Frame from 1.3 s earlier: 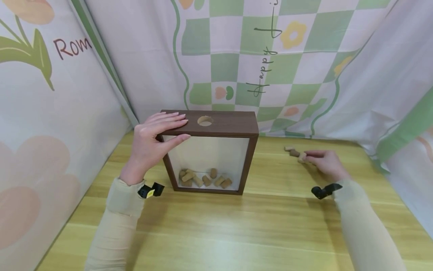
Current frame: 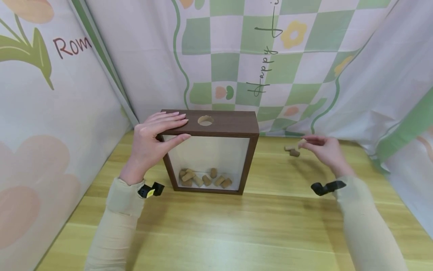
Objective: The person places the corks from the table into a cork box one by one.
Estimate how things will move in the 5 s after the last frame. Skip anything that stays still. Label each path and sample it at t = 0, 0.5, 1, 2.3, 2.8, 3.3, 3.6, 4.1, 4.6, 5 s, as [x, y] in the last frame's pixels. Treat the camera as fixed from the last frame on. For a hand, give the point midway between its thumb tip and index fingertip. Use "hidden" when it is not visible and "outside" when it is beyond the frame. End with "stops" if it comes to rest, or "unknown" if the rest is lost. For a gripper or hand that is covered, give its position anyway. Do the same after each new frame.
light tan cork: [301, 144] [289, 124] [271, 108] hidden [199, 173] stops
right hand: [310, 140] [298, 122] [282, 106] [220, 109] [246, 107] [281, 104] [299, 107] [310, 123] [305, 144] [304, 150]

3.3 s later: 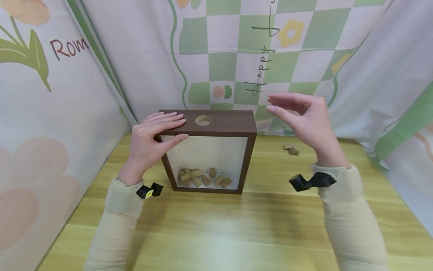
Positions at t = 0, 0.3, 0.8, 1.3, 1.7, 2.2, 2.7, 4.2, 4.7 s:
darker brown cork: [293, 152] [293, 152] [293, 152] [293, 152] [293, 152] [293, 152] [293, 152] [260, 98] [221, 104]
right hand: [278, 103] [296, 106] [308, 122] [304, 143] [303, 149] [304, 151] [304, 152] [274, 100] [236, 104]

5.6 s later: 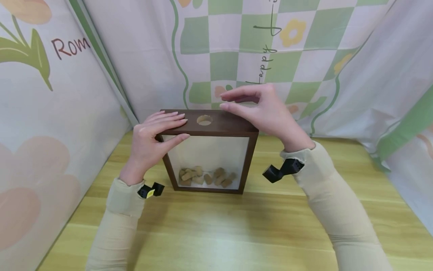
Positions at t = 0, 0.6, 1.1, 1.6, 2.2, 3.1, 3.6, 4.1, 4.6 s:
pale beige cork: [289, 147] [289, 147] [289, 147] [289, 147] [288, 146] [282, 124] [273, 104] [254, 94] hidden
right hand: [232, 103] [289, 106] [298, 134] [300, 145] [299, 145] [293, 124] [285, 105] [268, 96] unknown

